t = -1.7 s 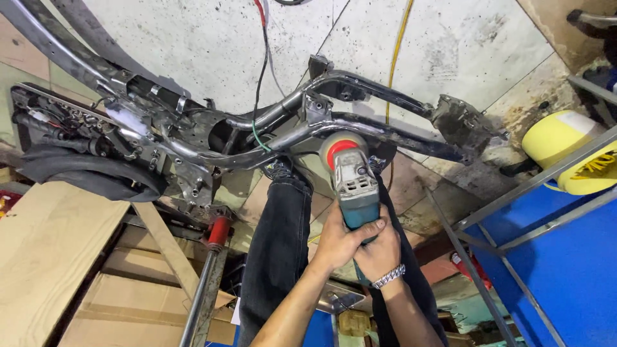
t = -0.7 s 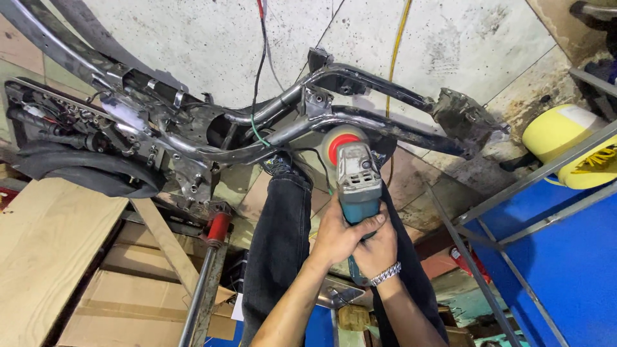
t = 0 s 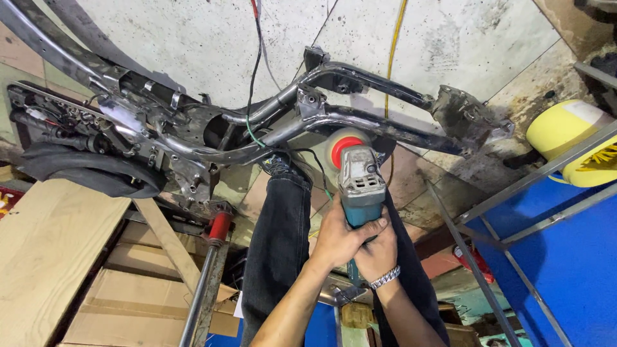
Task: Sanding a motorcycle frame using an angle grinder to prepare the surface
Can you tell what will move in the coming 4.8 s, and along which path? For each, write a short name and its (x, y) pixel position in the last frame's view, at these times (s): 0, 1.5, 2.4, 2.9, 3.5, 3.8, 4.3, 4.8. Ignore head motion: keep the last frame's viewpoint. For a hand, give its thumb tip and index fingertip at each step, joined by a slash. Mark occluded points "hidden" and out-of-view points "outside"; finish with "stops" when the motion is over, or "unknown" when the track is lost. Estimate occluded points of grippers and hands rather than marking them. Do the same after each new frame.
teal and grey angle grinder with red wire cup brush: (361, 188) (379, 194) (373, 192) (375, 192) (375, 186) (378, 187) (371, 190) (362, 186)
left hand: (386, 220)/(358, 196) (402, 228)/(370, 203) (407, 222)/(373, 197) (404, 224)/(371, 197) (415, 218)/(358, 190) (406, 218)/(361, 201) (400, 220)/(362, 194) (401, 208)/(362, 188)
right hand: (353, 222)/(363, 201) (364, 233)/(375, 207) (359, 228)/(379, 210) (355, 227)/(377, 208) (356, 224)/(380, 200) (358, 222)/(383, 196) (352, 225)/(378, 195) (344, 229)/(369, 195)

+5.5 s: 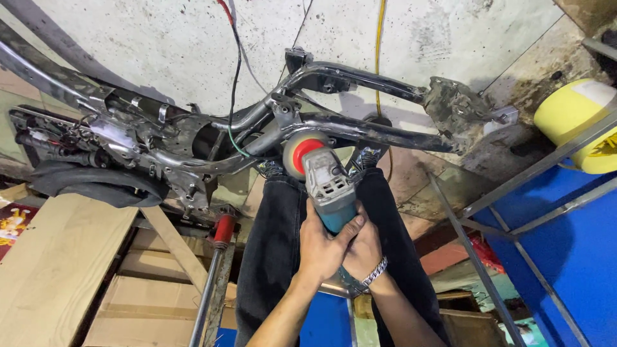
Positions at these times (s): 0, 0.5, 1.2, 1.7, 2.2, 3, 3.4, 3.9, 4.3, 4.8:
left hand: (363, 215)/(331, 197) (368, 210)/(331, 193) (371, 222)/(329, 199) (352, 226)/(323, 209) (350, 227)/(326, 207) (350, 235)/(325, 202) (351, 236)/(328, 208) (353, 235)/(330, 209) (354, 233)/(332, 203) (354, 232)/(331, 203)
right hand: (325, 231)/(343, 200) (322, 224)/(343, 193) (320, 229)/(346, 192) (314, 238)/(338, 204) (316, 236)/(334, 207) (321, 243)/(336, 216) stops

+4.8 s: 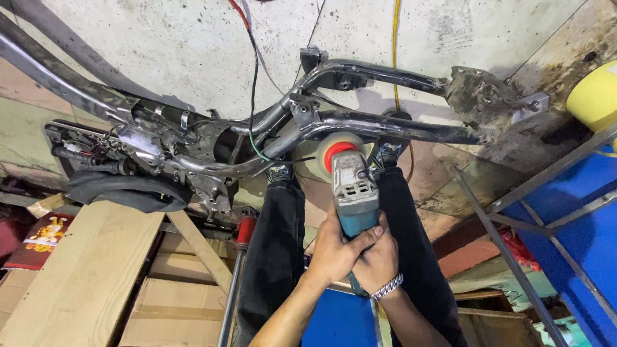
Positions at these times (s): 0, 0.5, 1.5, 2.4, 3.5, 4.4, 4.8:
teal and grey angle grinder with red wire cup brush: (354, 193) (353, 192) (356, 193) (368, 196) (377, 197) (384, 198) (378, 199)
left hand: (380, 230)/(353, 201) (378, 229)/(353, 199) (383, 226)/(342, 204) (391, 228)/(338, 200) (401, 231)/(352, 206) (409, 232)/(366, 214) (410, 235)/(374, 208)
right hand: (348, 239)/(362, 215) (350, 238)/(362, 214) (344, 233)/(358, 204) (352, 235)/(365, 208) (359, 236)/(374, 211) (365, 237)/(380, 213) (366, 240)/(381, 217)

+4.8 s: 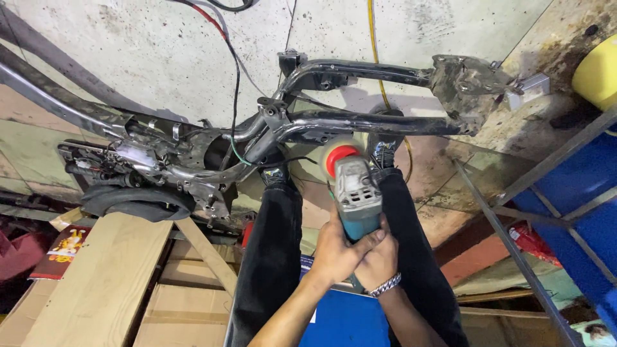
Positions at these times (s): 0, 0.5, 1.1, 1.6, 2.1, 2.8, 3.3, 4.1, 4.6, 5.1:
teal and grey angle grinder with red wire cup brush: (357, 197) (342, 198) (348, 197) (345, 198) (349, 195) (337, 194) (336, 191) (344, 191) (346, 192) (334, 197)
left hand: (384, 233)/(353, 206) (368, 231)/(339, 208) (371, 232)/(331, 209) (371, 230)/(335, 205) (373, 230)/(335, 207) (363, 227)/(332, 206) (361, 226)/(334, 197) (368, 226)/(341, 200) (369, 228)/(343, 202) (359, 228)/(330, 211)
right hand: (348, 240)/(364, 215) (334, 240)/(355, 206) (334, 239)/(349, 207) (336, 237)/(354, 206) (338, 237)/(357, 205) (331, 238)/(350, 204) (331, 237)/(349, 209) (339, 236)/(353, 211) (340, 236)/(354, 212) (330, 240)/(346, 210)

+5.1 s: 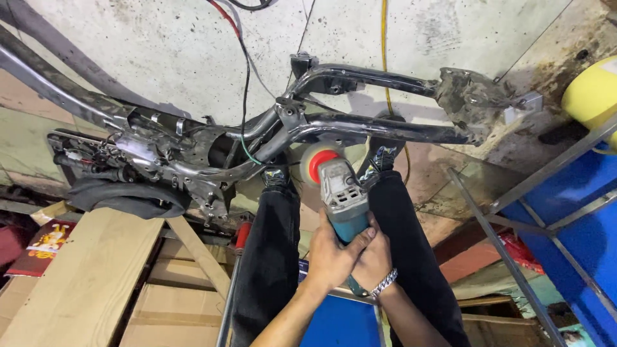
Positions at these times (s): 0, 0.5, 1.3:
teal and grey angle grinder with red wire cup brush: (344, 200) (363, 202) (333, 196)
left hand: (371, 230)/(340, 213) (381, 239)/(364, 211) (328, 231)/(325, 207)
right hand: (338, 242)/(354, 213) (371, 237)/(382, 225) (348, 244)/(363, 220)

